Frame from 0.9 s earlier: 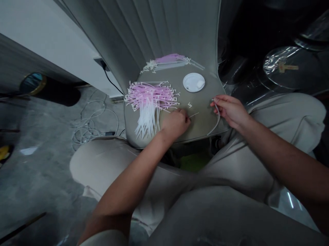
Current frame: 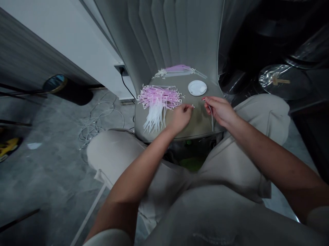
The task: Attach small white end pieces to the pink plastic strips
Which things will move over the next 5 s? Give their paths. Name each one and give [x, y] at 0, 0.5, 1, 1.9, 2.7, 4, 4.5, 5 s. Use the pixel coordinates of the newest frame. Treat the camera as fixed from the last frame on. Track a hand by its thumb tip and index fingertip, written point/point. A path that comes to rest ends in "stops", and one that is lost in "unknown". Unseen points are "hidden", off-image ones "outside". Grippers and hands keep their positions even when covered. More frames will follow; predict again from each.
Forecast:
thin pale plastic strip: [212, 115] [208, 121] [205, 118] [200, 116] stops
small white end piece: [192, 107] [194, 111] [191, 112] stops
left hand: [191, 108]/[193, 109] [191, 113]/[193, 117] [190, 112]/[191, 118] stops
right hand: [203, 98]/[203, 100] [196, 105]/[197, 112] [194, 103]/[196, 113] [191, 106]/[193, 115] stops

